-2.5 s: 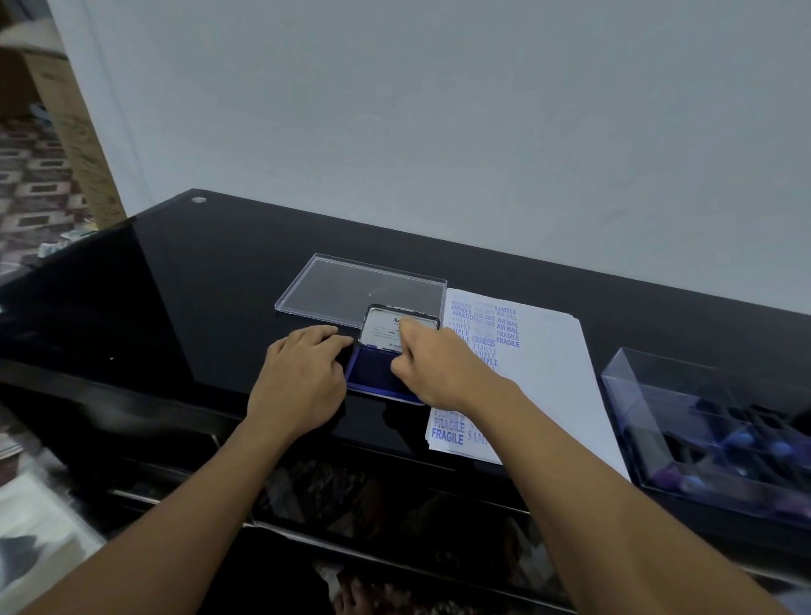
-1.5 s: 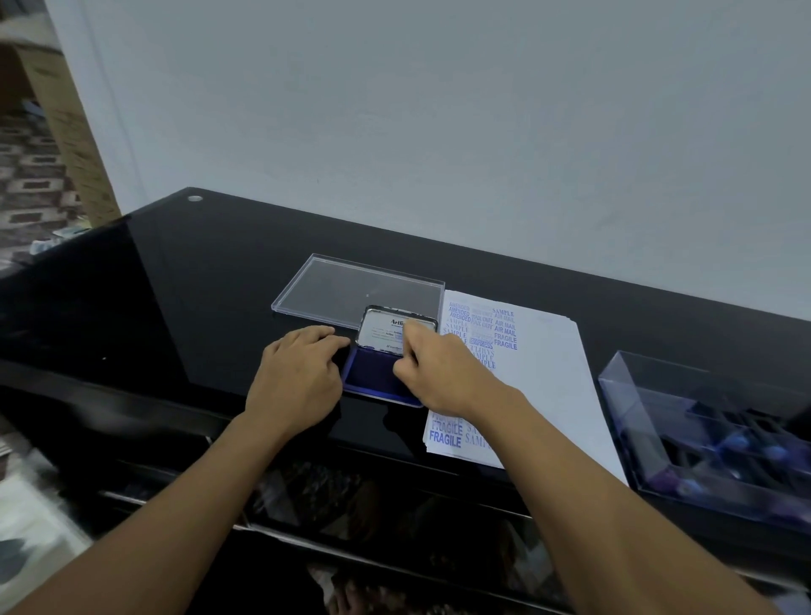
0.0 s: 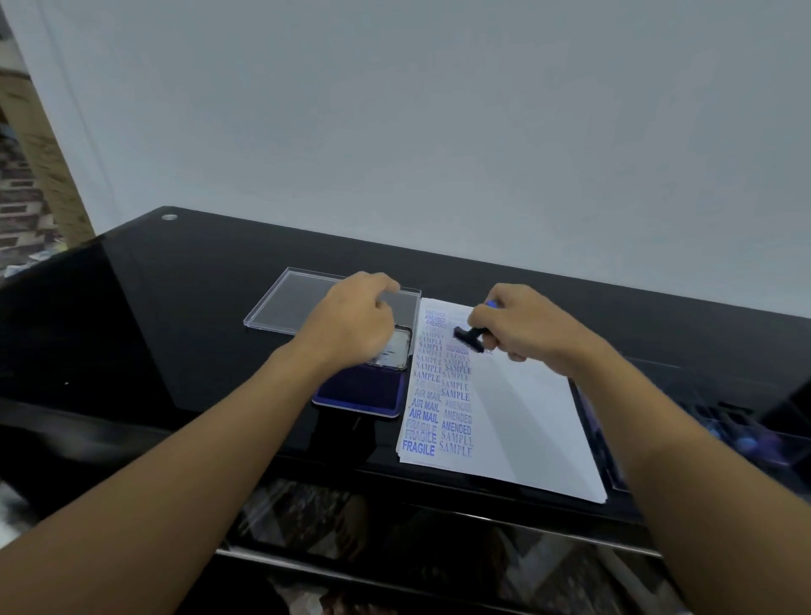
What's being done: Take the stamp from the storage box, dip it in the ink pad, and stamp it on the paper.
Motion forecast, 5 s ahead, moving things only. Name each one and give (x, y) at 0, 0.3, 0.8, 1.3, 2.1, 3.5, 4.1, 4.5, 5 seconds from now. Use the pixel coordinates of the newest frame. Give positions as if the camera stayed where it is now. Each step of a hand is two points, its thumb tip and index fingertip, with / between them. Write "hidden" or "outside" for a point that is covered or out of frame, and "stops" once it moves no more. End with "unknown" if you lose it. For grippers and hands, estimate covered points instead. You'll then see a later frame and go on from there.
blue-handled rubber stamp: (474, 332) (506, 327) (489, 342) (485, 346) (478, 347) hidden hidden (476, 348) (473, 351)
left hand: (372, 298)/(396, 280) (437, 300)/(449, 287) (449, 325)/(455, 313) (447, 331)/(447, 327) (450, 334)/(450, 327) stops
right hand: (476, 318)/(490, 320) (509, 312)/(512, 317) (482, 327)/(495, 329) (477, 333)/(488, 334) stops

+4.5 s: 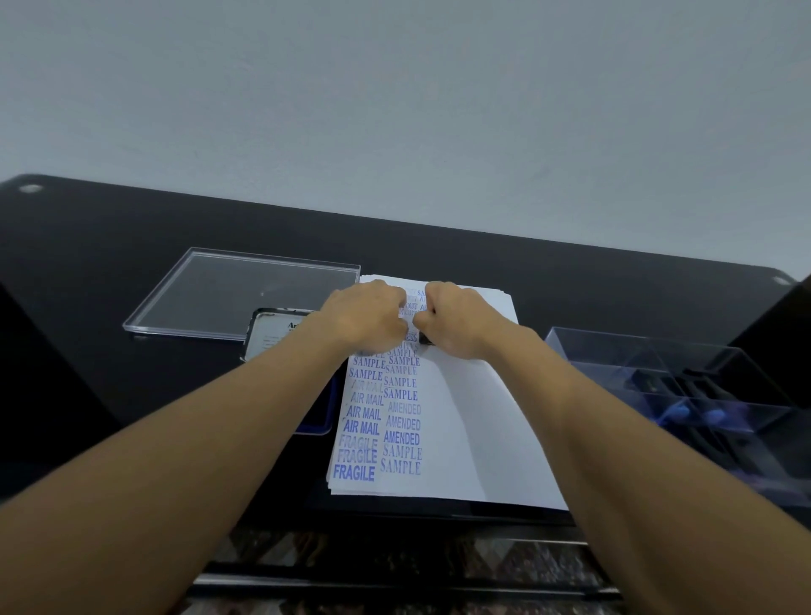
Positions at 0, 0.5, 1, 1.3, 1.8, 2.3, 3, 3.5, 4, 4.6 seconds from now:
blue-handled rubber stamp: (424, 334) (421, 337) (422, 336) (424, 335) (428, 324) (434, 312) (531, 297) (674, 367) (644, 433) (646, 453)
left hand: (397, 317)/(402, 301) (399, 318)/(399, 306) (400, 318)/(401, 304) (396, 318)/(400, 303) (395, 316)/(398, 305) (387, 290)/(393, 268) (399, 251)/(402, 218) (539, 316)/(536, 278) (630, 422)/(614, 385) (630, 422)/(617, 381)
right hand: (420, 314)/(434, 316) (421, 318)/(434, 321) (422, 320)/(434, 321) (418, 316)/(429, 317) (422, 313)/(433, 316) (436, 294)/(446, 299) (548, 254)/(539, 270) (680, 351)/(674, 362) (657, 425)/(662, 428) (662, 419)/(670, 442)

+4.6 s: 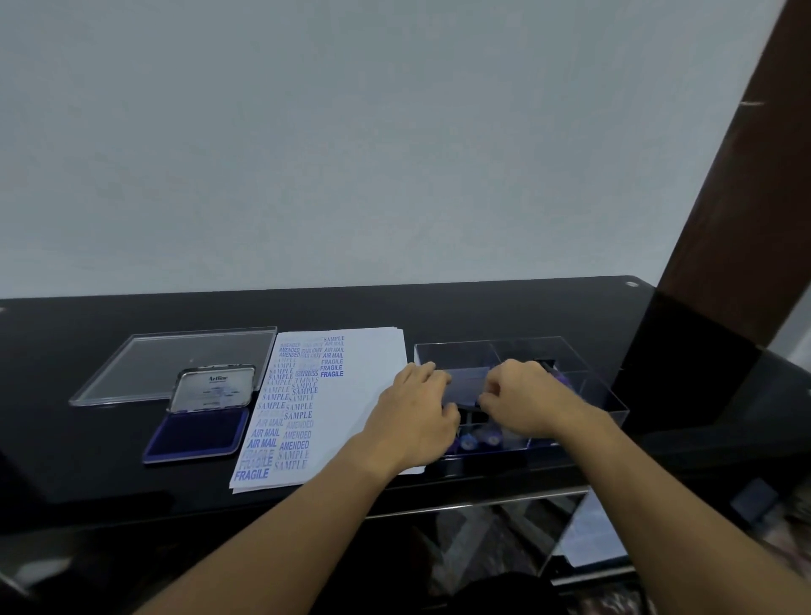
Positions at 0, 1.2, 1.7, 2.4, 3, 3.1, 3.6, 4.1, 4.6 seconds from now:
blue-handled rubber stamp: hidden (506, 373) (529, 355) (342, 339) (215, 382) (200, 394) (167, 405) hidden hidden
left hand: (450, 397)/(449, 372) (494, 362)/(496, 339) (473, 336)/(469, 333) (267, 345)/(274, 333) (148, 388)/(155, 366) (135, 402)/(143, 382) (129, 431)/(138, 405) stops
right hand: (484, 394)/(491, 409) (508, 364)/(512, 381) (514, 341)/(515, 344) (341, 322)/(345, 329) (211, 365)/(223, 369) (195, 379)/(202, 382) (159, 402)/(168, 406) (155, 412)/(166, 413) (158, 413)/(167, 411)

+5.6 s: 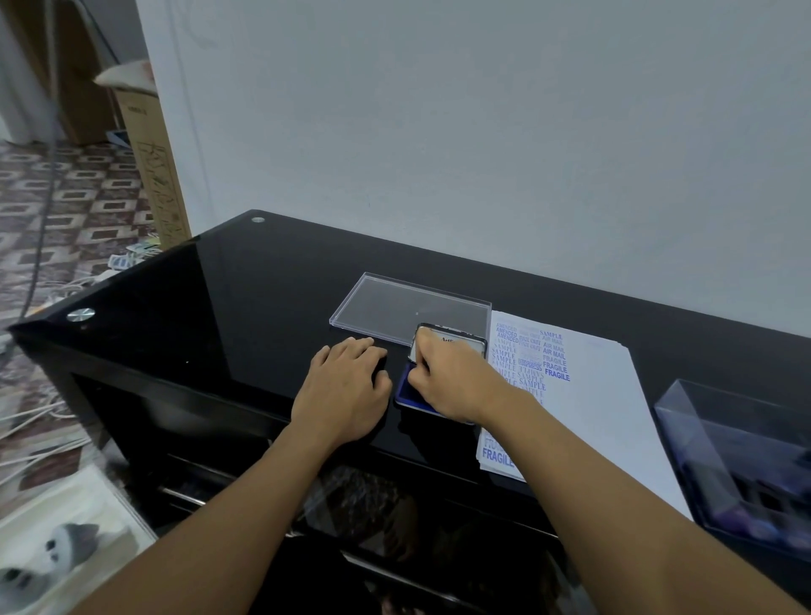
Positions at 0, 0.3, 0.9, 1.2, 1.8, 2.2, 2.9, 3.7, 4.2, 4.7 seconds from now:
blue-handled rubber stamp: hidden hidden hidden hidden hidden hidden (566, 347) (565, 369) (554, 374) (554, 375)
left hand: (382, 367)/(383, 346) (382, 367)/(383, 346) (382, 367)/(383, 346) (382, 368)/(383, 346) (381, 368)/(383, 346) (383, 367)/(384, 345) (498, 320)/(499, 305) (523, 349)/(519, 343) (526, 359)/(520, 349) (525, 361)/(521, 352)
right hand: (417, 365)/(425, 364) (417, 365)/(425, 364) (417, 367)/(426, 365) (417, 363)/(427, 363) (416, 362)/(426, 364) (416, 363)/(425, 363) (563, 331)/(565, 339) (562, 352)/(580, 364) (558, 358)/(565, 366) (557, 352)/(567, 361)

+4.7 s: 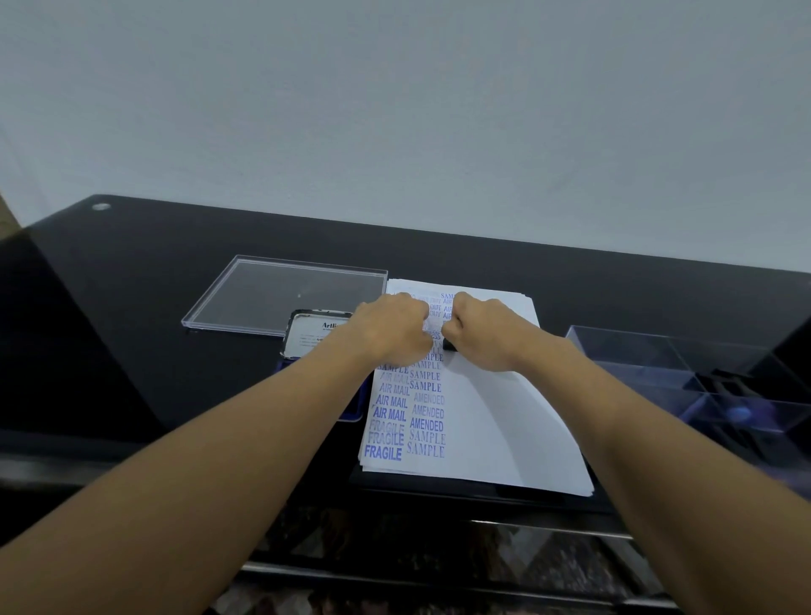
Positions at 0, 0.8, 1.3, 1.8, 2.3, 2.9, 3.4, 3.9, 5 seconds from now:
blue-handled rubber stamp: (450, 342) (449, 343) (448, 342) (463, 294) (437, 295) (295, 357) hidden hidden hidden
left hand: (420, 331)/(418, 321) (421, 331)/(420, 320) (418, 324)/(419, 313) (392, 289)/(395, 276) (332, 288)/(338, 260) (241, 360)/(247, 330) (243, 367)/(247, 338) stops
right hand: (450, 317)/(462, 325) (452, 327)/(462, 329) (451, 324)/(461, 327) (465, 271)/(469, 286) (440, 280)/(441, 286) (298, 330)/(304, 337) (268, 358)/(281, 361) (264, 360)/(277, 357) (269, 360)/(284, 360)

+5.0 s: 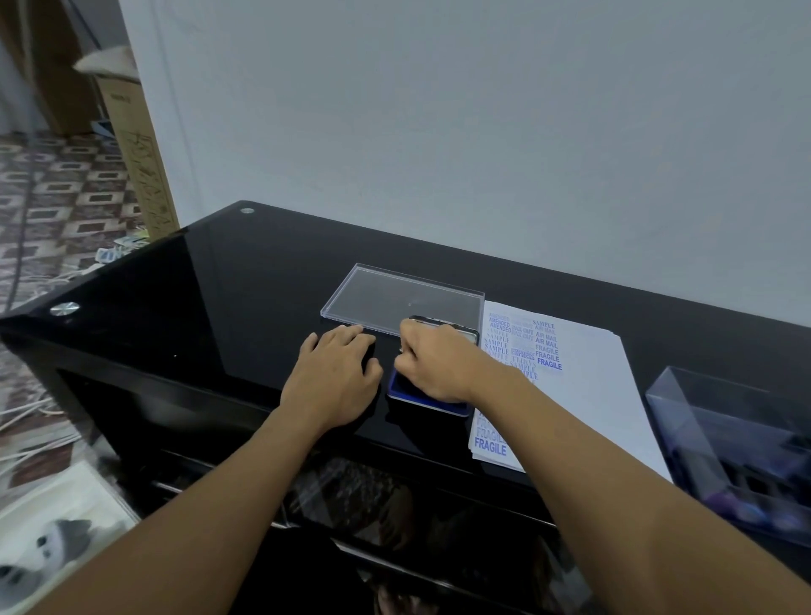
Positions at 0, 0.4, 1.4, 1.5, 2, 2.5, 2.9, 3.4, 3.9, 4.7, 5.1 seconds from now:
blue-handled rubber stamp: hidden hidden hidden hidden hidden hidden hidden hidden hidden (561, 331) (577, 357)
left hand: (373, 356)/(372, 334) (372, 356)/(371, 336) (373, 357)/(372, 336) (373, 356)/(372, 336) (373, 355)/(372, 333) (373, 355)/(371, 338) (374, 356)/(372, 335) (373, 356)/(372, 335) (359, 350)/(371, 340) (480, 300)/(489, 287) (520, 323)/(520, 312)
right hand: (401, 352)/(412, 354) (393, 351)/(405, 351) (401, 354)/(411, 355) (398, 351)/(409, 350) (403, 353)/(413, 355) (391, 348)/(403, 346) (401, 351)/(411, 352) (400, 349)/(411, 351) (391, 343)/(402, 342) (563, 312)/(577, 337) (577, 334)/(585, 346)

